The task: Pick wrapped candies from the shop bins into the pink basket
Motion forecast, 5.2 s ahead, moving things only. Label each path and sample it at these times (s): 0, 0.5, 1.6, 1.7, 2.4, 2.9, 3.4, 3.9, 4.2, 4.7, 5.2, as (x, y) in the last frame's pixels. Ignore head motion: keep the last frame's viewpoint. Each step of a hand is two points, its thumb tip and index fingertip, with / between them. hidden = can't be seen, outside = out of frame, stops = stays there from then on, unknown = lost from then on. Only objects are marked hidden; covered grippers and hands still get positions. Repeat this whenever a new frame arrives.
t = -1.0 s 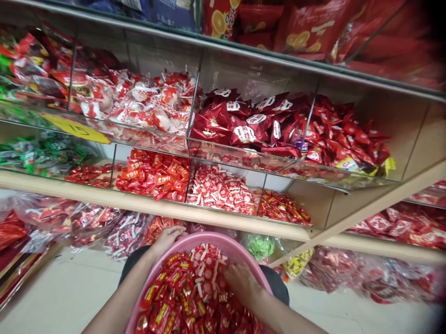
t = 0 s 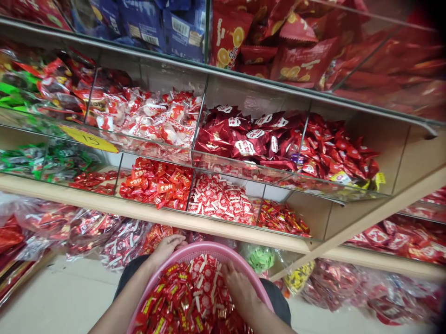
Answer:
pink plastic basket: (202, 299) (204, 290) (204, 285) stops
right hand: (235, 282)/(223, 270) (209, 206)/(209, 204) (198, 206)/(199, 197) (197, 205)/(200, 196) (213, 184)/(214, 177) (201, 189)/(200, 180) (204, 187)/(204, 179) (214, 198)/(212, 194) (209, 200)/(212, 192) (210, 200)/(215, 190) (211, 206)/(214, 196)

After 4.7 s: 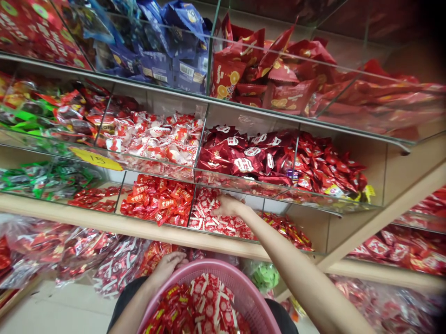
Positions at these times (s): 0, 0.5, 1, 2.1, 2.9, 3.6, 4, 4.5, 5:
pink plastic basket: (208, 308) (208, 310) (208, 311) (208, 311) (208, 312) (207, 315) (207, 317) (207, 320) (207, 333)
handful of red-and-white wrapped candies: hidden hidden hidden hidden (215, 216) (214, 218) (214, 219) (214, 218) (226, 209)
right hand: (212, 214)/(216, 204) (213, 222)/(216, 210) (210, 221)/(215, 208) (218, 218)/(222, 214) (212, 223)/(215, 213) (212, 228)/(211, 213) (213, 228)/(210, 214) (214, 225)/(211, 211) (222, 219)/(223, 206)

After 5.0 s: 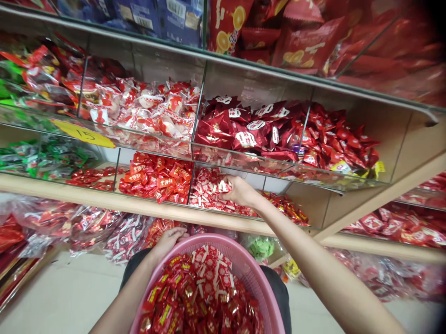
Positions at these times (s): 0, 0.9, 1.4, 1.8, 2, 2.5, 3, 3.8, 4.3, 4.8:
pink plastic basket: (206, 293) (203, 304) stops
handful of red-and-white wrapped candies: (224, 187) (223, 268) (222, 270) (223, 266) (224, 263) (226, 263) hidden hidden hidden hidden
right hand: (220, 197)/(221, 185) (229, 280)/(223, 267) (236, 279)/(220, 266) unknown

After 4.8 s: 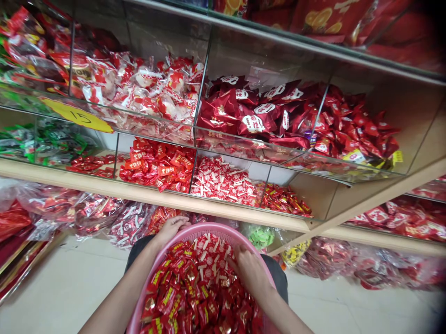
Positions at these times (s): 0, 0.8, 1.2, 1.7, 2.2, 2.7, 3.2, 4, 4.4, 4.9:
pink plastic basket: (205, 287) (204, 286) (204, 286) (205, 285) (204, 282) (208, 273) (207, 264) stops
handful of red-and-white wrapped candies: hidden hidden hidden hidden hidden hidden hidden (236, 170) (228, 171) (227, 174)
right hand: (231, 258)/(236, 256) (240, 263)/(234, 257) (241, 260)/(234, 255) (228, 252)/(226, 246) (226, 243)/(219, 239) (229, 215)/(225, 214) (230, 178)/(236, 176) (235, 173)/(232, 164) (225, 174)/(224, 164) (224, 179)/(224, 175)

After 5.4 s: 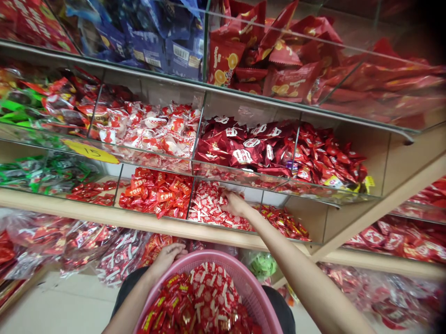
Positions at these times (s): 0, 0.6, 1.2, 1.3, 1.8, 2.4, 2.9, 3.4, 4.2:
pink plastic basket: (207, 303) (207, 306) (207, 308) (207, 311) (205, 319) (205, 317) (204, 322) (206, 316) (207, 304)
handful of red-and-white wrapped candies: (224, 200) (225, 201) (218, 208) (219, 205) (211, 263) (205, 275) hidden hidden hidden
right hand: (222, 206)/(221, 200) (220, 209)/(221, 201) (215, 215)/(214, 207) (215, 213)/(214, 205) (209, 275)/(205, 262) (199, 277)/(195, 269) (198, 287)/(199, 269) (215, 231)/(214, 222) (217, 204)/(213, 195)

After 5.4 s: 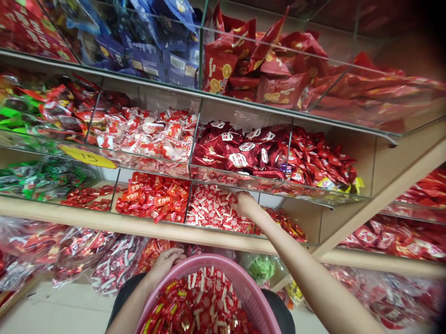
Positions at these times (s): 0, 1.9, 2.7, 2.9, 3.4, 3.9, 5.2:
pink plastic basket: (207, 305) (207, 301) (208, 302) (208, 302) (208, 302) (209, 302) (208, 323)

